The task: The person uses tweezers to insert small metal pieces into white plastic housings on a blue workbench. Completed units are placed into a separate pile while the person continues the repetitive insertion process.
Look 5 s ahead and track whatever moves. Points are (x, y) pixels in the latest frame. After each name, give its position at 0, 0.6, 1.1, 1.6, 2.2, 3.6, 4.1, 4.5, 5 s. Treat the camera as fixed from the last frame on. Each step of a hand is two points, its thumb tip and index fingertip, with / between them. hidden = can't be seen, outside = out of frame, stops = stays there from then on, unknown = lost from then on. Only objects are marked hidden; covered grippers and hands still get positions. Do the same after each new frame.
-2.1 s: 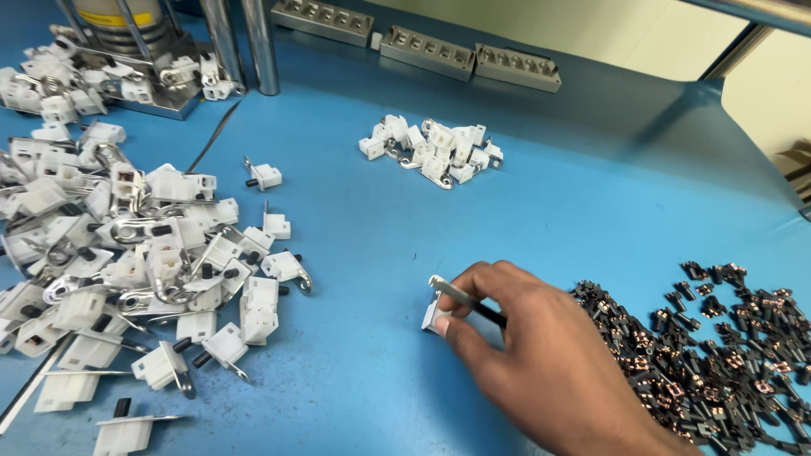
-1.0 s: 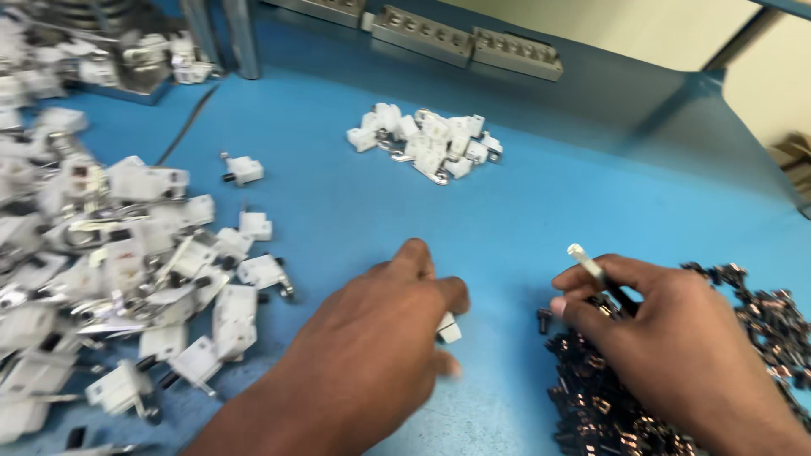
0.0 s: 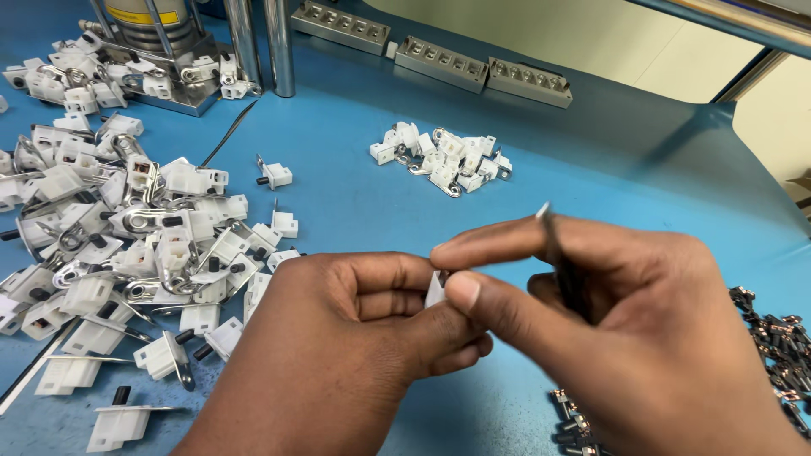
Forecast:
black tweezers: (565, 272) (580, 171) (546, 159) (447, 172) (500, 291) (607, 197) (551, 183) (433, 127) (571, 254)
white housing with metal tab: (437, 290) (458, 299) (456, 298) (167, 185) hidden hidden hidden hidden hidden
white housing with metal tab: hidden hidden hidden hidden (407, 320) (466, 320) (451, 320) (199, 188) hidden
small black and copper insert: (444, 275) (456, 292) hidden hidden hidden hidden hidden hidden hidden
left hand: (475, 304)/(470, 308) (493, 318)/(479, 313) (494, 320)/(483, 329) (193, 197)/(178, 158) (423, 327)/(410, 321) (494, 347)/(478, 334) (467, 345)/(458, 317) (211, 197)/(197, 175) (418, 283)/(396, 235)
right hand: (472, 289)/(471, 247) (612, 131)/(568, 123) (511, 184)/(500, 173) (441, 187)/(462, 168) (432, 318)/(420, 308) (640, 164)/(604, 156) (539, 212)/(521, 205) (423, 151)/(441, 133) (530, 269)/(537, 276)

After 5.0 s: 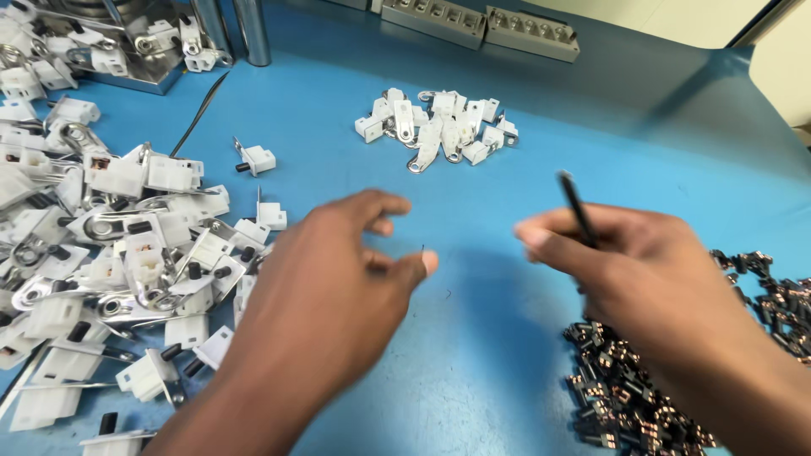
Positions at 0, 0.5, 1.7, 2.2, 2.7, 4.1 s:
black tweezers: (583, 228) (604, 265) (623, 281) (619, 231) (551, 241) (609, 161)
white housing with metal tab: (427, 143) (435, 171) (473, 316) (473, 301) (458, 317) (468, 306)
left hand: (421, 271)/(394, 218) (412, 183)/(420, 169) (497, 333)/(475, 323) (501, 316)/(476, 303) (472, 340)/(465, 321) (495, 331)/(464, 312)
right hand: (539, 246)/(545, 252) (582, 292)/(597, 283) (595, 315)/(619, 307) (551, 277)/(560, 275) (492, 302)/(520, 315) (551, 143)/(514, 145)

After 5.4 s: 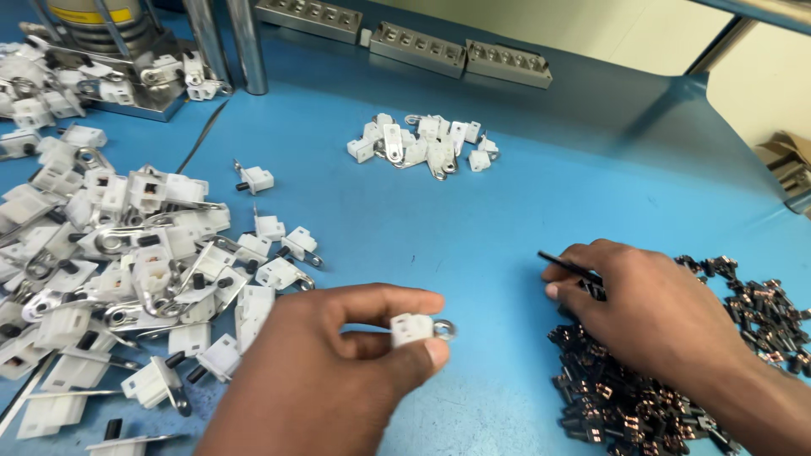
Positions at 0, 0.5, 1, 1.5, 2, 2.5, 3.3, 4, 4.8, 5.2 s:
black tweezers: (575, 269) (552, 272) (569, 175) (583, 142) (547, 139) (494, 136) (595, 273) (603, 225) (526, 152) (476, 106)
white housing with metal tab: (416, 331) (443, 290) (460, 299) (456, 300) (448, 285) (270, 221) hidden hidden hidden hidden
white housing with metal tab: hidden hidden hidden hidden hidden (479, 160) (461, 341) (461, 304) (426, 319) (405, 329)
small black and copper insert: hidden (445, 278) (459, 293) (452, 292) hidden hidden hidden hidden hidden hidden
small black and copper insert: hidden hidden hidden hidden hidden hidden hidden (542, 274) (484, 293) (441, 308)
left hand: (440, 351)/(428, 322) (468, 322)/(457, 301) (477, 330)/(460, 312) (496, 309)/(474, 296) (474, 304)/(451, 289) (300, 241)/(250, 231) (439, 361)/(443, 326) (487, 318)/(475, 313) (509, 309)/(504, 303) (490, 294)/(480, 284)
right hand: (553, 297)/(565, 287) (492, 297)/(495, 279) (598, 137)/(558, 129) (538, 120)/(513, 113) (512, 165)/(499, 151) (479, 160)/(471, 151) (541, 306)/(551, 301) (539, 276)/(546, 266) (519, 238)/(497, 219) (509, 238)/(474, 139)

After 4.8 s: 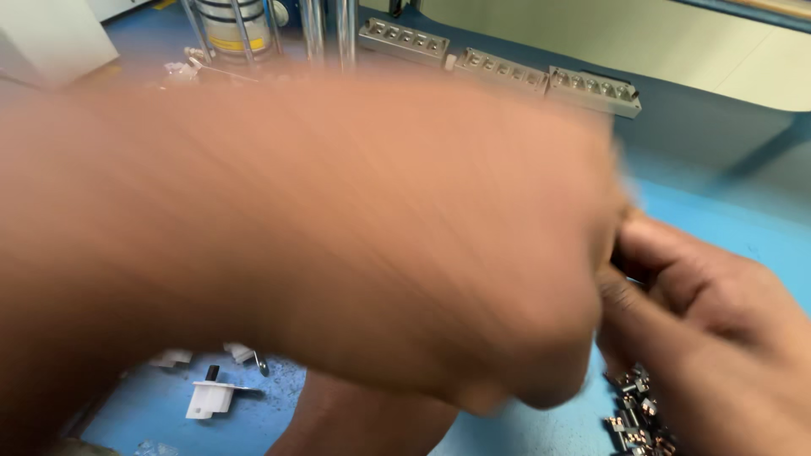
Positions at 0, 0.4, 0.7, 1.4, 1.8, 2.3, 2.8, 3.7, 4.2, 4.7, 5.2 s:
black tweezers: (604, 182) (556, 134) hidden hidden hidden hidden (476, 408) (461, 344) (597, 350) (697, 199) (619, 193)
white housing with metal tab: (484, 330) (464, 334) (447, 338) outside outside outside outside (413, 454) (526, 370) (497, 306) (486, 328)
small black and copper insert: (544, 316) (500, 321) (459, 326) outside outside outside outside (427, 438) (540, 365) (513, 299) hidden
left hand: (569, 332)/(564, 327) (550, 316)/(540, 305) (485, 347)/(470, 326) outside outside unknown
right hand: (587, 267)/(566, 245) (577, 265)/(551, 165) (536, 189)/(528, 97) (465, 432)/(446, 396) (452, 448)/(458, 415) outside outside (479, 357)/(481, 352) (592, 349)/(598, 381) (789, 153)/(726, 171) (608, 210)/(610, 200)

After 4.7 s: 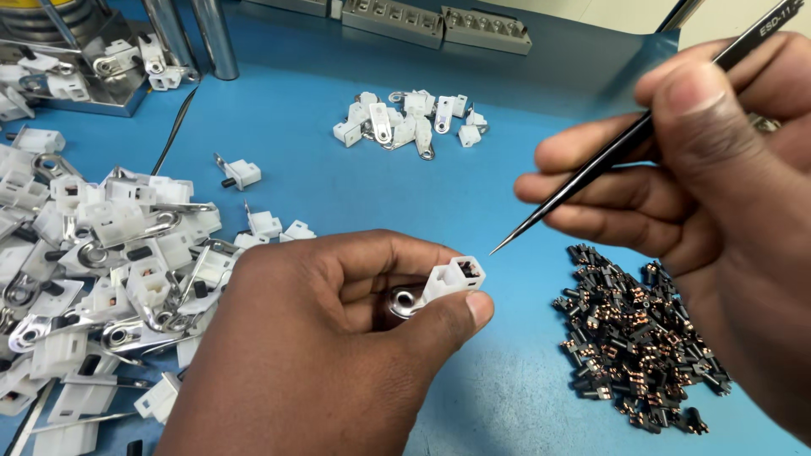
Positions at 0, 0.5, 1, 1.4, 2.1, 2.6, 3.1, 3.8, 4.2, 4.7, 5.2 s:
black tweezers: (634, 137) (580, 145) (441, 109) (537, 266) (579, 253) (621, 218) (594, 161) (524, 131) (448, 112) (617, 314) (657, 219)
white housing with metal tab: (452, 279) (448, 306) (87, 170) hidden hidden hidden hidden hidden hidden hidden hidden
white housing with metal tab: hidden hidden (420, 129) (440, 300) (444, 322) (438, 252) (437, 263) (378, 285) hidden hidden hidden
white housing with metal tab: hidden hidden hidden hidden hidden hidden hidden hidden (413, 136) (462, 319) (471, 296)
left hand: (465, 313)/(439, 298) (483, 317)/(448, 293) (145, 179)/(106, 130) (460, 320)/(434, 307) (461, 350)/(434, 321) (466, 263)/(432, 273) (460, 285)/(429, 270) (379, 313)/(374, 298) (189, 178)/(151, 138) (466, 342)/(438, 338) (494, 318)/(478, 302)
right hand: (713, 78)/(650, 104) (570, 166)/(559, 151) (419, 138)/(442, 140) (483, 323)/(492, 312) (564, 296)/(582, 298) (492, 233)/(495, 216) (619, 58)/(570, 46) (519, 70)/(500, 44) (408, 147)/(416, 141) (586, 354)/(592, 337) (557, 246)/(544, 222)

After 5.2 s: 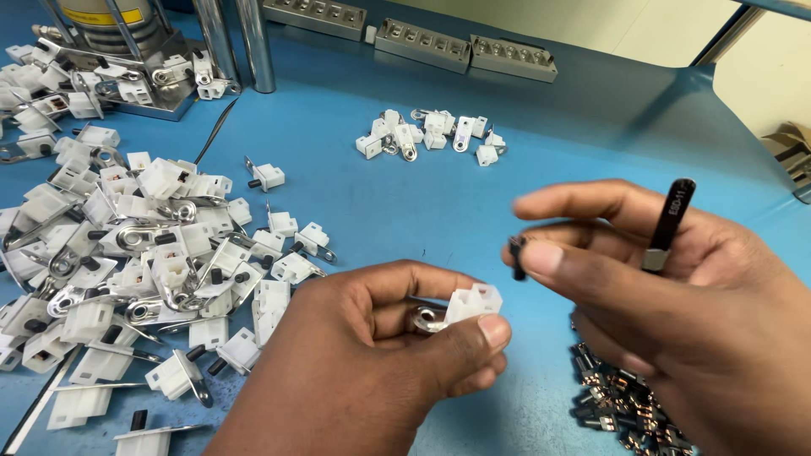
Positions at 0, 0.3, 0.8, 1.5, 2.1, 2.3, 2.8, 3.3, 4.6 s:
black tweezers: (661, 241) (623, 303) (582, 159) (527, 160) (575, 136) (541, 155) (496, 137) (627, 282) (560, 251)
white housing with metal tab: (471, 305) (455, 298) (473, 296) (452, 302) (461, 278) (446, 287) (125, 171) hidden hidden
white housing with metal tab: (487, 155) (487, 155) hidden hidden hidden hidden (486, 153) (435, 328) (399, 259)
small black and copper insert: (517, 256) (478, 298) (491, 288) hidden hidden hidden hidden hidden hidden
left hand: (491, 327)/(479, 313) (481, 313)/(466, 302) (490, 328)/(474, 309) (480, 306)/(478, 298) (490, 298)/(486, 288) (474, 304)/(474, 297) (156, 174)/(139, 128) (472, 351)/(449, 337) (447, 270)/(425, 273)
right hand: (561, 262)/(550, 239) (538, 285)/(520, 261) (616, 101)/(585, 102) (505, 147)/(474, 144) (540, 125)/(507, 117) (528, 121)/(493, 112) (488, 167)/(495, 155) (557, 316)/(576, 325) (458, 252)/(448, 209)

